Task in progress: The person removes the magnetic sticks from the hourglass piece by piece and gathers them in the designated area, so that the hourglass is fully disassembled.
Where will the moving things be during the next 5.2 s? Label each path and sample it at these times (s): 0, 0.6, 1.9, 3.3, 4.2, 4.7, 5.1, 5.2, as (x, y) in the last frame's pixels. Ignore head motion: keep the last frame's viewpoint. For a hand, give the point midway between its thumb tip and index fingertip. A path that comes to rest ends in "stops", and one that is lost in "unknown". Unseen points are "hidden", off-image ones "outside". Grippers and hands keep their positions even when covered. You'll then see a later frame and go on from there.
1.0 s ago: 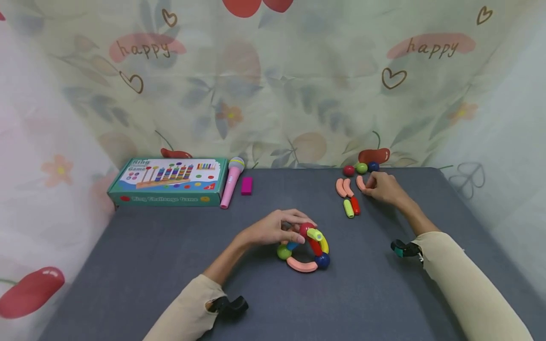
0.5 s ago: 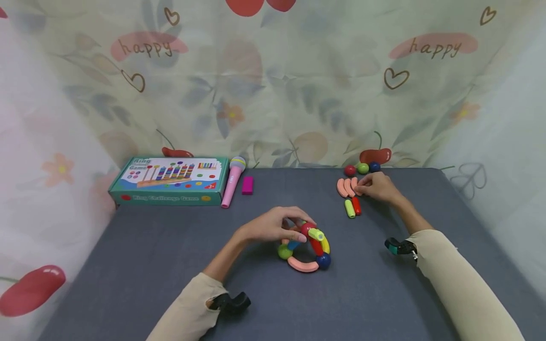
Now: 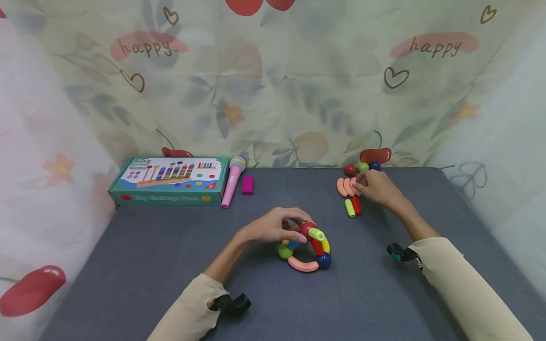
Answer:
lime short magnetic stick: (317, 234) (316, 234) (369, 198) (362, 206) stops
red magnetic ball: (308, 229) (308, 229) (308, 229) (309, 230) (309, 229) (308, 229) (320, 223) (318, 224)
left hand: (308, 231) (309, 230) (309, 231) (305, 232) (292, 246) stops
right hand: (350, 186) (310, 237) (363, 194) (303, 233) (306, 233) (306, 235) (315, 230) (314, 230)

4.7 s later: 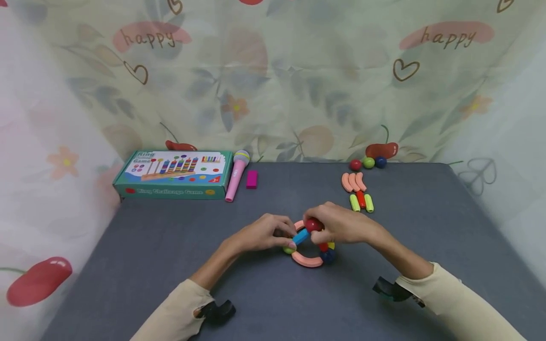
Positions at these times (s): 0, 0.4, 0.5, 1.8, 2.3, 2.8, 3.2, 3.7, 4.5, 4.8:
red magnetic ball: (313, 225) (325, 219) (324, 220) (394, 150) (395, 163) stops
right hand: (311, 231) (320, 226) (319, 226) (387, 155) (391, 164) stops

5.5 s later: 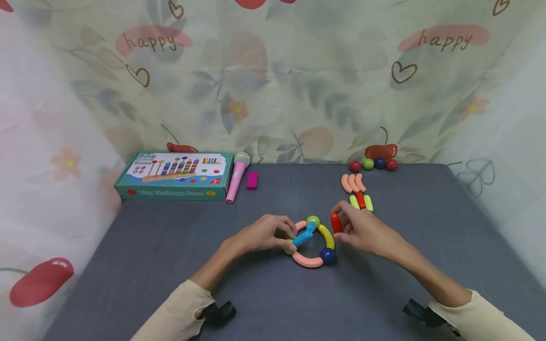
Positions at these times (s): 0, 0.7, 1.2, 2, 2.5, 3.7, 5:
red short magnetic stick: (336, 224) (378, 197) (376, 201) stops
blue short magnetic stick: (311, 227) (311, 227) (311, 227) (311, 227) (311, 227) (316, 219) (383, 206)
right hand: (332, 225) (371, 197) (371, 200) (374, 194) (322, 218) (313, 223) (377, 197)

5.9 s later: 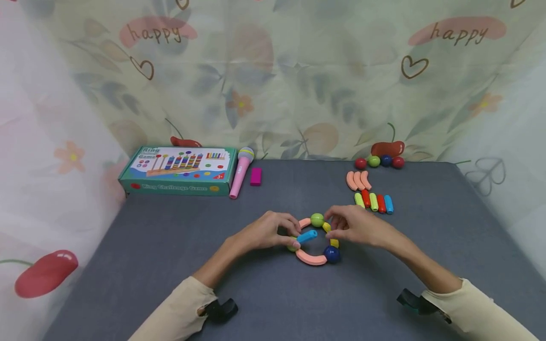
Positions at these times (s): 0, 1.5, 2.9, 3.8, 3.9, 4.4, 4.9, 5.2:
blue short magnetic stick: (307, 236) (330, 202) (396, 206) stops
green magnetic ball: (317, 220) (317, 220) (321, 220) (324, 239) (323, 240) (328, 245) (340, 237) (357, 217)
pink curved magnetic stick: (305, 223) (305, 223) (303, 218) (309, 219) (309, 218) (314, 224) (320, 231) (316, 227)
green magnetic ball: (293, 246) (293, 246) (290, 231) (298, 219) stops
joined pink and yellow curved sticks with blue magnetic ball: (332, 254) (332, 254) (319, 254) (300, 254) (300, 254) (297, 253) (293, 252) (289, 250)
left hand: (300, 241) (300, 240) (293, 230) (316, 238) (316, 239) unknown
right hand: (324, 227) (329, 207) (388, 198) (317, 241) (317, 242) (323, 246) (335, 238) (353, 214)

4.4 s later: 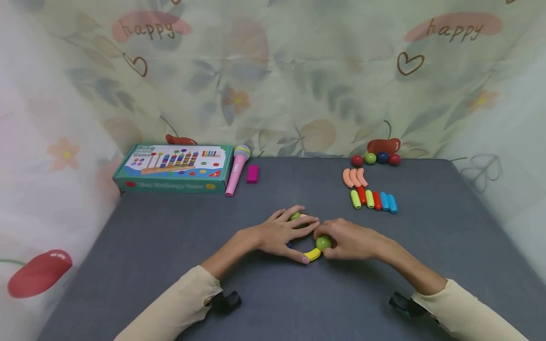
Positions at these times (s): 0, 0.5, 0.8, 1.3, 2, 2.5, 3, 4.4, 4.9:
green magnetic ball: (323, 242) (336, 235) (353, 214) (418, 162) (404, 157) (406, 162) stops
pink curved magnetic stick: (311, 222) (317, 228) (313, 224) (313, 224) (313, 224) (313, 224) (313, 224) (356, 181) (383, 171)
right hand: (319, 243) (331, 236) (349, 211) (409, 161) (401, 159) (409, 159) (341, 198) (361, 180) (389, 179)

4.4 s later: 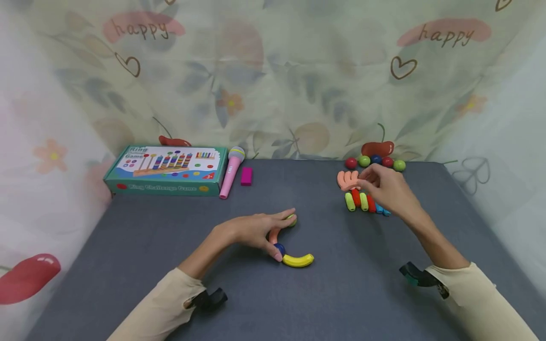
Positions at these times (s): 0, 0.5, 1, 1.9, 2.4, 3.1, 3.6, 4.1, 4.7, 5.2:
pink curved magnetic stick: (351, 184) (376, 174) (365, 178) stops
green magnetic ball: (291, 221) (291, 221) (291, 221) (290, 218) (289, 219) (296, 221) (316, 201) (413, 169) (409, 167) (408, 162)
left hand: (291, 235) (290, 236) (291, 236) (289, 225) (281, 228) stops
right hand: (355, 183) (382, 181) (364, 183) (293, 218) (286, 218) (292, 223) (314, 201) (402, 169) (405, 168) (404, 163)

